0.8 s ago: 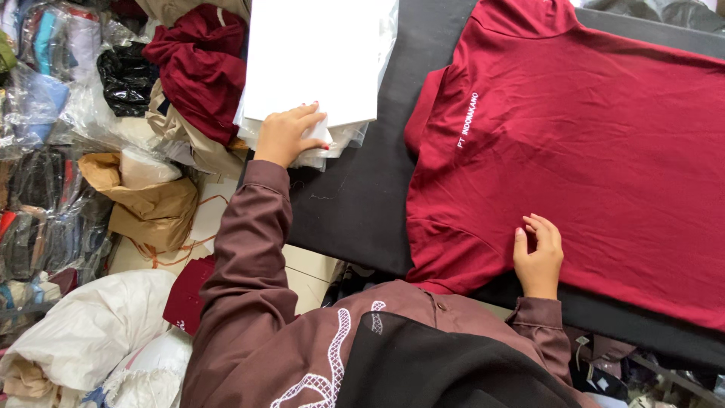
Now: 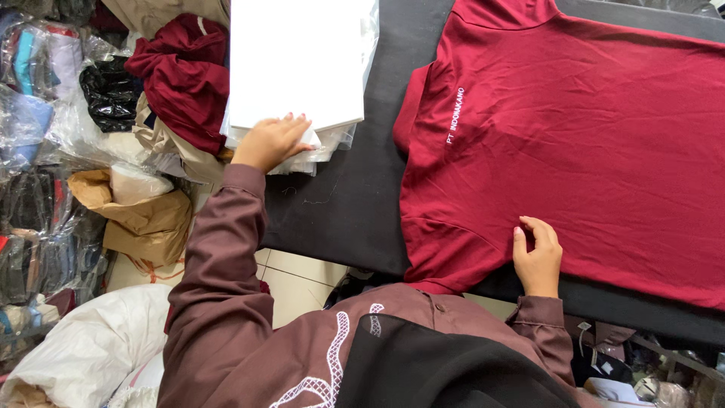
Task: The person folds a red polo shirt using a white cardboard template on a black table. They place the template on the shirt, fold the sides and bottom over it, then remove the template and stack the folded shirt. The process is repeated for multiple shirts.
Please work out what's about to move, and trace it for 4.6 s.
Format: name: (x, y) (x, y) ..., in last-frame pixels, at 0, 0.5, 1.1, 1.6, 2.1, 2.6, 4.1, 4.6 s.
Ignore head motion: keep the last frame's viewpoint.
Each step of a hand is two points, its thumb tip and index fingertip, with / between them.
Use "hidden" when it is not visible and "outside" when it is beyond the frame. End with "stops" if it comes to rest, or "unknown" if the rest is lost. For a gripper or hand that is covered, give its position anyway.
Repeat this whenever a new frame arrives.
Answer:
white cardboard template: (297, 59) (296, 41) (295, 50) (375, 103) (506, 220) (563, 151) (476, 128) (460, 131)
red polo shirt: (583, 150) (583, 150) (583, 150) (583, 150) (583, 150) (622, 161) (587, 155) (577, 160)
left hand: (311, 148)/(307, 121) (283, 120)/(292, 104) (298, 135)/(297, 129) (261, 189)/(256, 205) (400, 188)/(398, 190) (413, 120)/(383, 87) (404, 272)/(394, 274) (369, 274)/(362, 246)
right hand: (518, 229)/(524, 219) (471, 187)/(472, 172) (347, 98)/(347, 101) (423, 103)/(382, 110) (570, 236)/(554, 201) (617, 184)/(622, 177) (520, 142)/(573, 123) (646, 300)/(653, 279)

